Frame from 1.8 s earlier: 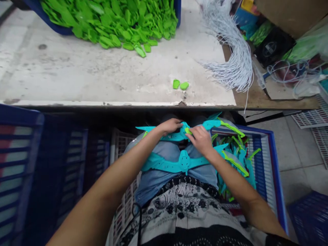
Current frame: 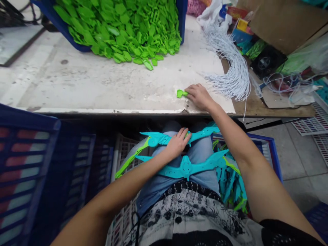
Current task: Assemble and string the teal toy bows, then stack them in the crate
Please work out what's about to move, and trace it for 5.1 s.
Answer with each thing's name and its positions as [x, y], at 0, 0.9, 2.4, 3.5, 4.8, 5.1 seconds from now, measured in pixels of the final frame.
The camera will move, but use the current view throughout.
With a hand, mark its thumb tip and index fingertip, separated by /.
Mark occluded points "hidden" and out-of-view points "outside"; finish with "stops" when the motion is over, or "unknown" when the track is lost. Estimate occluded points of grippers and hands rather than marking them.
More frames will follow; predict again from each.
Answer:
teal and green toy bow: [186, 139] [190, 131] [185, 136] stops
teal and green toy bow: [186, 167] [186, 167] [190, 167] [189, 168] [193, 166] [191, 165]
green plastic cap: [185, 94] [190, 136] [188, 133] stops
green plastic cap: [179, 94] [179, 94] [178, 96] [190, 168] hidden hidden
green plastic cap: [148, 65] [148, 65] [148, 65] [148, 65] [152, 62] [173, 90]
left hand: [185, 144]/[191, 135] [190, 132]/[187, 133] [186, 155]/[188, 149] [195, 166]/[188, 165] [190, 167]/[195, 159] [192, 169]/[193, 162]
right hand: [187, 95]/[184, 92] [188, 138]/[190, 135] [177, 93]/[176, 93] [191, 169]/[194, 163] [150, 62]/[149, 63] [175, 90]/[174, 91]

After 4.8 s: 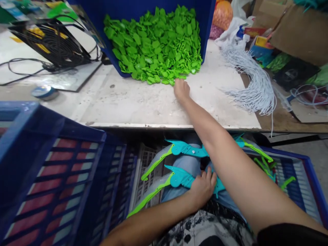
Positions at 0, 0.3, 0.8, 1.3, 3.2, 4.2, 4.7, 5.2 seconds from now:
teal and green toy bow: [214, 183] [214, 182] [220, 185] [217, 182] [200, 180] [198, 186] stops
green plastic cap: [178, 83] [199, 108] [221, 189] [219, 188] [206, 184] stops
white string: hidden hidden hidden [280, 123] hidden [267, 125] [262, 122] [231, 154]
left hand: [212, 184]/[217, 176] [216, 188]/[215, 179] [228, 186]/[218, 185] [224, 190]/[215, 184] [192, 187]/[205, 183] [260, 167]/[262, 167] [271, 172]/[269, 173] [224, 145]/[218, 148]
right hand: [176, 83]/[175, 83] [201, 108]/[199, 108] [222, 194]/[219, 186] [217, 188]/[226, 175] unknown

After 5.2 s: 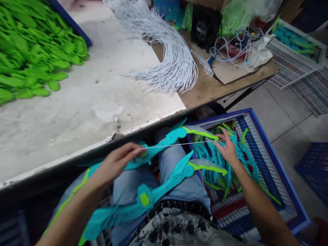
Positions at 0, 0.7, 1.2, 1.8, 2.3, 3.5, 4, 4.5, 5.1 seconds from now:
teal and green toy bow: [146, 200] [146, 200] [146, 200] [140, 196] [142, 197] [160, 183] [170, 183] [169, 185] [173, 189]
white string: [178, 144] [150, 162] [164, 165] stops
white string: hidden [198, 81] [209, 100] [220, 110] [215, 105] outside outside outside outside
left hand: [143, 151]/[145, 154] [85, 194]/[88, 192] unknown
right hand: [215, 142]/[221, 128] [192, 81]/[198, 82] [225, 143]/[225, 140] [231, 177]/[228, 178] [226, 178]/[226, 169] [135, 224]/[114, 222] [141, 221]/[131, 210] [140, 224]/[132, 210] [145, 221]/[135, 210]

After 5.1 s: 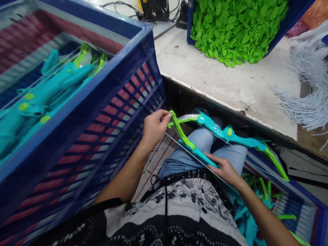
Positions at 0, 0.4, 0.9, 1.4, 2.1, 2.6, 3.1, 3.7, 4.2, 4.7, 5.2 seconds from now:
teal and green toy bow: [229, 135] [229, 135] [229, 135] [229, 135] [229, 135] [229, 135] [229, 135] [229, 135] [236, 138] [230, 138] [237, 143]
teal and green toy bow: [218, 170] [215, 174] [214, 180] [214, 179] [208, 160] [205, 165] [206, 170] [210, 166] [216, 171] stops
white string: [241, 154] [241, 154] [241, 154] [241, 154] [241, 154] [241, 154] [241, 154] [241, 154] [241, 154] [217, 135] [234, 149]
white string: [214, 172] [207, 177] [192, 180] [192, 170] [197, 170] [204, 177] [194, 171] [190, 178] [203, 184] stops
left hand: [170, 115]/[171, 117] [172, 121]/[170, 116] [165, 134]/[164, 129] [168, 129]/[171, 127] [162, 118]/[161, 119] [164, 118]/[163, 121] [167, 125]/[167, 126] [159, 140]/[163, 139] [188, 131]/[190, 130] [205, 129]/[204, 132] [228, 126]/[227, 126]
right hand: [208, 165]/[203, 154] [206, 168]/[202, 156] [168, 131]/[167, 129] [198, 80]/[193, 84] [167, 119]/[165, 123] [166, 121]/[160, 119] [169, 123]/[167, 127] [163, 134]/[163, 137] [213, 132]/[216, 125] [216, 131]/[218, 127] [219, 135]/[216, 131]

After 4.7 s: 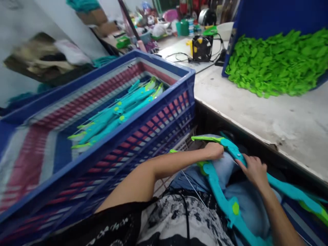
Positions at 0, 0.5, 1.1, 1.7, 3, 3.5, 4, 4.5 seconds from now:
teal and green toy bow: [255, 172] [263, 181] [261, 177] [260, 179] [256, 174] [242, 166] [230, 168] [226, 165]
white string: [238, 163] [256, 184] [256, 188] [251, 185] [247, 187] [230, 181] [223, 164] [232, 174]
left hand: [224, 153]/[222, 155] [247, 154]/[247, 155] [210, 129]/[207, 128] [210, 126]/[210, 126] [214, 126]/[212, 124] [208, 129]/[209, 127] [207, 133]/[211, 135] [200, 123]/[199, 123]
right hand: [238, 158]/[241, 154] [240, 164]/[237, 159] [245, 165]/[240, 162] [246, 166]/[241, 162] [244, 169]/[240, 165] [209, 124]/[209, 124] [234, 96]/[238, 103] [202, 131]/[201, 132]

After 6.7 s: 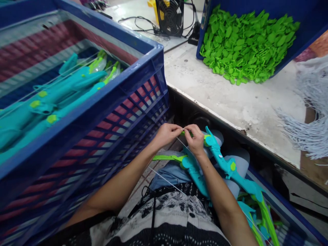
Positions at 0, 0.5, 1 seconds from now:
white string: [192, 152] [220, 183] [220, 183]
left hand: [182, 129]/[183, 132] [167, 126]/[169, 121] [174, 180]/[174, 179]
right hand: [186, 130]/[183, 131] [199, 138]/[198, 136] [226, 172]/[230, 161]

